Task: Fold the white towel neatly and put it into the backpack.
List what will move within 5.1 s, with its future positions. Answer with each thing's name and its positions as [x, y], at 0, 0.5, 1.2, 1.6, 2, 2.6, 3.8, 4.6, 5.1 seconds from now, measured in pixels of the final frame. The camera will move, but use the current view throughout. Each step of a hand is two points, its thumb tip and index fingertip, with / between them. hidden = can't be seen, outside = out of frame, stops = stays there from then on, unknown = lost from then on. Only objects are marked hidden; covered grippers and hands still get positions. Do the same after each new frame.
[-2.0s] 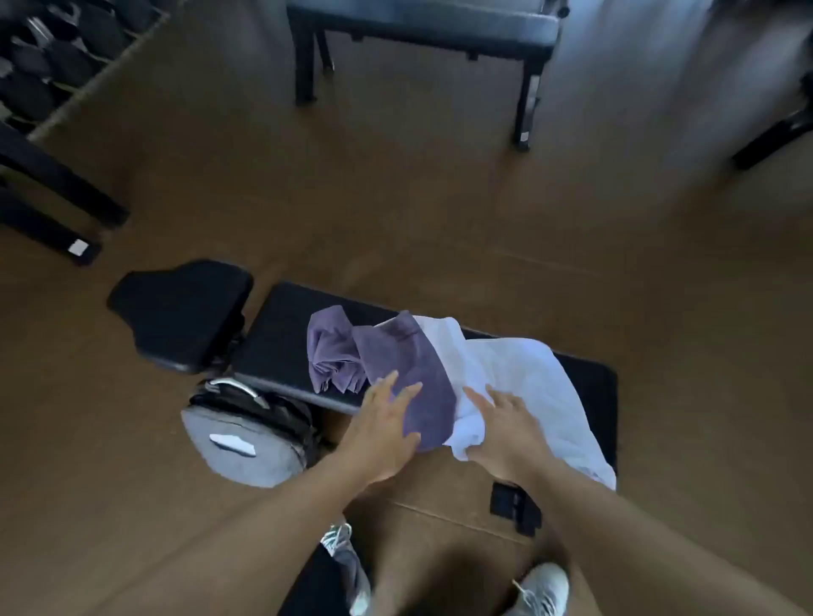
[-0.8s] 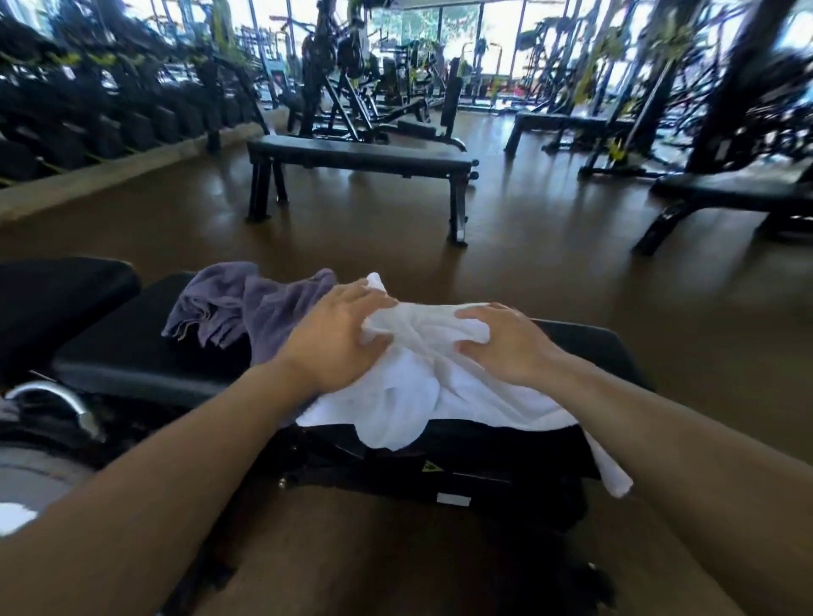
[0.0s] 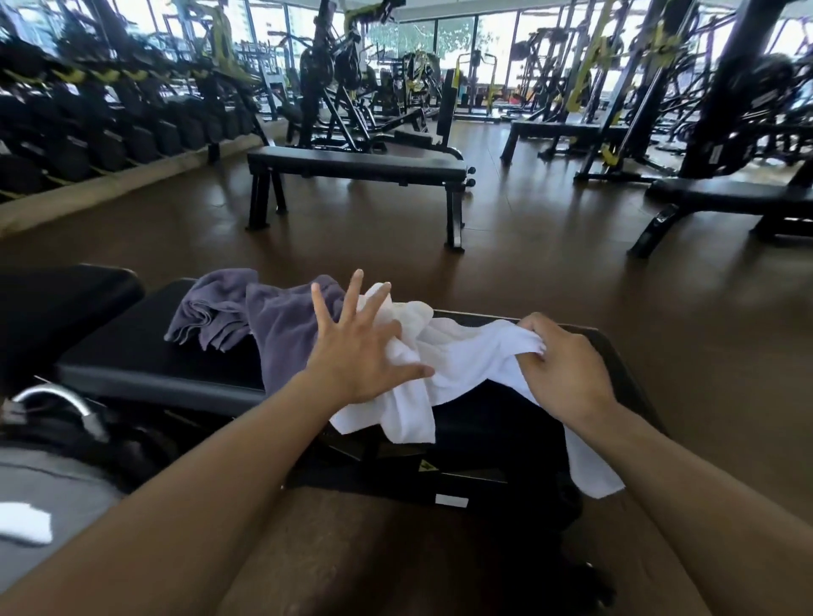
large white towel: [495, 356] [424, 359] [455, 363] [496, 323] [506, 301] [553, 363] [517, 383] [503, 396] [485, 406]
small white towel: [394, 381] [323, 346] [301, 350] [291, 364] [291, 364] [296, 364] [320, 378] stops
light gray towel: hidden hidden hidden hidden [402, 354] [396, 343] [221, 302] [240, 309] [234, 333]
left hand: [432, 370]/[399, 337] [307, 339]/[288, 324] [299, 355]/[266, 315] [453, 426]/[432, 362] [337, 284]/[350, 279] [388, 355]/[366, 316] [231, 324]/[215, 321] [173, 297]/[147, 313] [430, 348]/[425, 334]
right hand: [526, 341]/[518, 339] [477, 363]/[476, 361] [546, 342]/[551, 351] [537, 263]/[536, 288] [574, 233]/[566, 247] [588, 242]/[579, 247] [506, 269]/[495, 269] [473, 286]/[462, 287] [424, 293]/[418, 295]

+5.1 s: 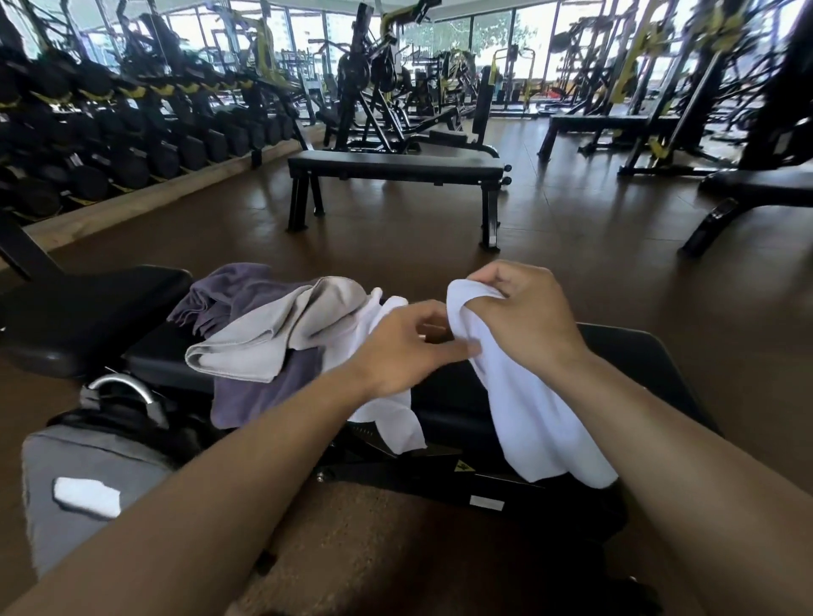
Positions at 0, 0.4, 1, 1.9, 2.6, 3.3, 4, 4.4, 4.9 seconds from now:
large white towel: [527, 406] [550, 384] [554, 413] [509, 404] [466, 378] [474, 367] [437, 384] [426, 388] [504, 397]
left hand: [471, 347]/[466, 333] [459, 370]/[438, 357] [370, 349]/[373, 357] [399, 321]/[384, 294] [558, 390]/[539, 351] [547, 287]/[562, 315] [380, 251]/[383, 271] [351, 297]/[345, 306] [436, 296]/[427, 302]
right hand: [467, 292]/[461, 294] [551, 293]/[548, 296] [643, 342]/[667, 346] [651, 360]/[682, 350] [644, 282]/[638, 304] [586, 258]/[581, 262] [485, 331]/[486, 301] [475, 336]/[487, 317] [576, 336]/[575, 342]

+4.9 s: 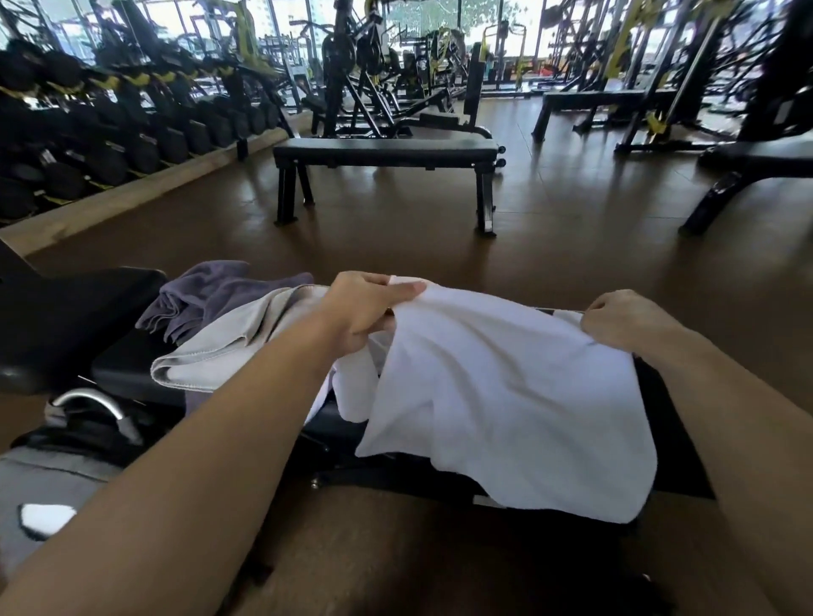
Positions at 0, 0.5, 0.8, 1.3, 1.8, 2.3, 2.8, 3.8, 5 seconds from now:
large white towel: [508, 400] [562, 426] [535, 423] [545, 427] [546, 428] [557, 429] [556, 429] [538, 421] [623, 397]
left hand: [428, 291]/[420, 298] [463, 342]/[459, 348] [474, 306]/[476, 312] [452, 327]/[466, 325] [451, 305]/[463, 310] [453, 291]/[456, 295] [465, 293]/[469, 297] [401, 303]/[402, 304] [449, 290]/[451, 295]
right hand: [585, 330]/[584, 335] [516, 324]/[511, 317] [465, 326]/[469, 308] [469, 322]/[467, 318] [470, 320]/[466, 320] [480, 340]/[473, 323] [482, 291]/[478, 291] [556, 356]/[583, 353] outside/[689, 298]

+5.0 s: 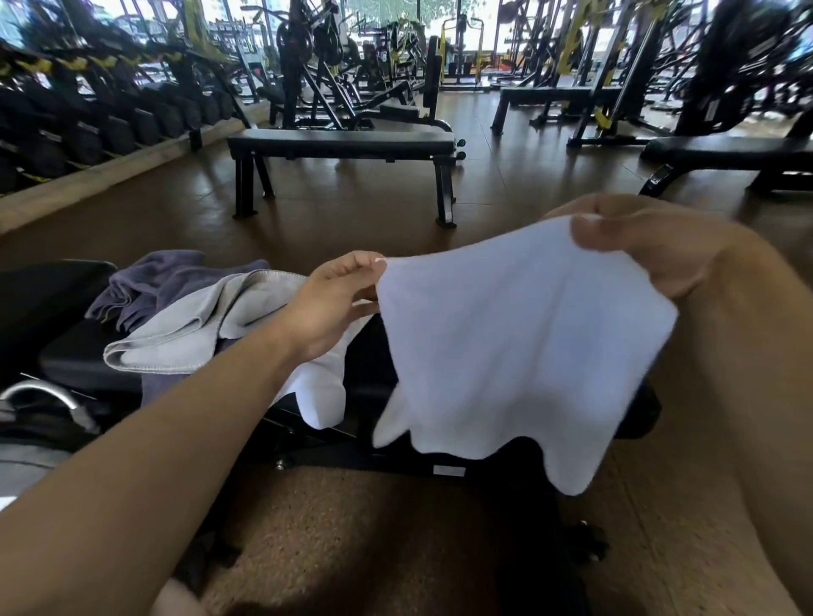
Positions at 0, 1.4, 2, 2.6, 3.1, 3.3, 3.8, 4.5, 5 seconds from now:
large white towel: [521, 343] [479, 349] [474, 338] [474, 359] [473, 343] [478, 349] [475, 345] [509, 318] [461, 323]
left hand: [388, 266]/[391, 271] [392, 268]/[388, 267] [389, 267]/[382, 269] [402, 321]/[384, 272] [405, 304]/[365, 254] [449, 323]/[430, 262] [545, 403]/[558, 363] [528, 329]/[537, 385] [393, 294]/[413, 293]
right hand: [627, 248]/[550, 254] [548, 266]/[566, 269] [550, 265]/[567, 270] [528, 302]/[546, 290] [534, 283]/[544, 273] [536, 297]/[567, 274] [559, 323]/[550, 313] [612, 239]/[602, 243] [574, 247]/[552, 274]

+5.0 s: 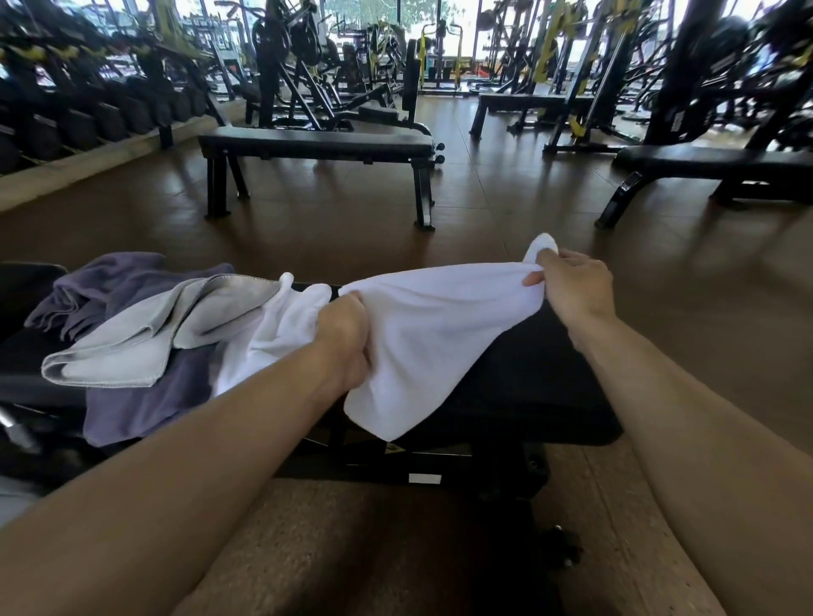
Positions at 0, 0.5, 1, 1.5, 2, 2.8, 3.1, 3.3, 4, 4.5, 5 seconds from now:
large white towel: [432, 330] [429, 329] [449, 346] [446, 315] [464, 262] [471, 368] [472, 361] [464, 317] [469, 267] [481, 335] [452, 226]
left hand: [362, 301]/[383, 299] [352, 265]/[343, 270] [379, 278]/[378, 292] [337, 262]/[343, 287] [350, 230]/[372, 237] [355, 351]/[344, 369] [357, 298]/[356, 314] [356, 255]/[362, 264] [344, 228]/[362, 228] [363, 255]/[376, 271] [344, 199]/[363, 207]
right hand: [544, 253]/[523, 279] [510, 267]/[518, 227] [528, 288]/[547, 295] [549, 232]/[547, 236] [576, 213]/[573, 215] [544, 342]/[548, 357] [552, 310]/[556, 325] [557, 261]/[550, 274] [591, 212]/[597, 237] [556, 223]/[570, 240] [566, 189]/[552, 202]

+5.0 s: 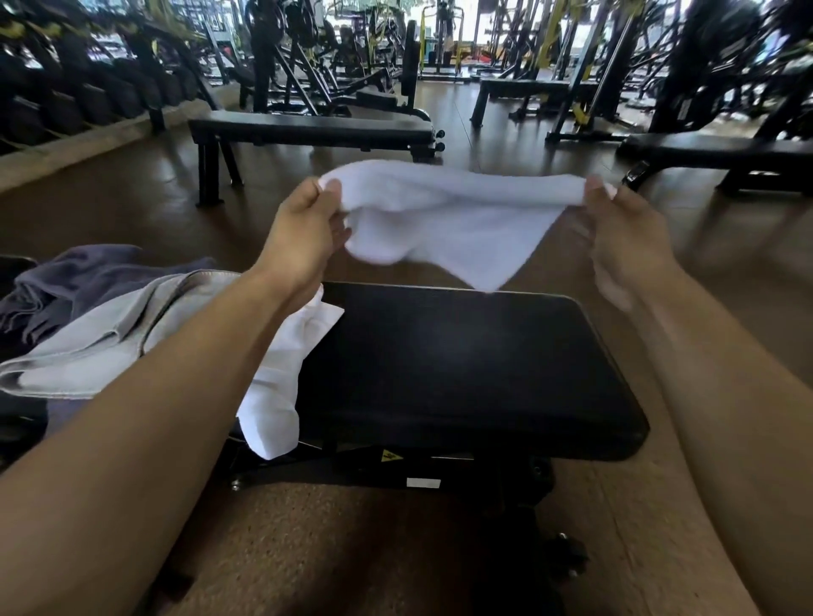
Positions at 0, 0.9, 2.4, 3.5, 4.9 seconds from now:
large white towel: [457, 218] [459, 339] [455, 352] [463, 349] [457, 351]
left hand: [336, 187]/[357, 197] [367, 330]/[358, 343] [367, 330]/[353, 324] [363, 307]/[372, 296] [373, 310]/[355, 310]
right hand: [586, 178]/[570, 193] [553, 289]/[549, 299] [513, 319]/[535, 315] [545, 292]/[551, 294] [535, 308]/[545, 303]

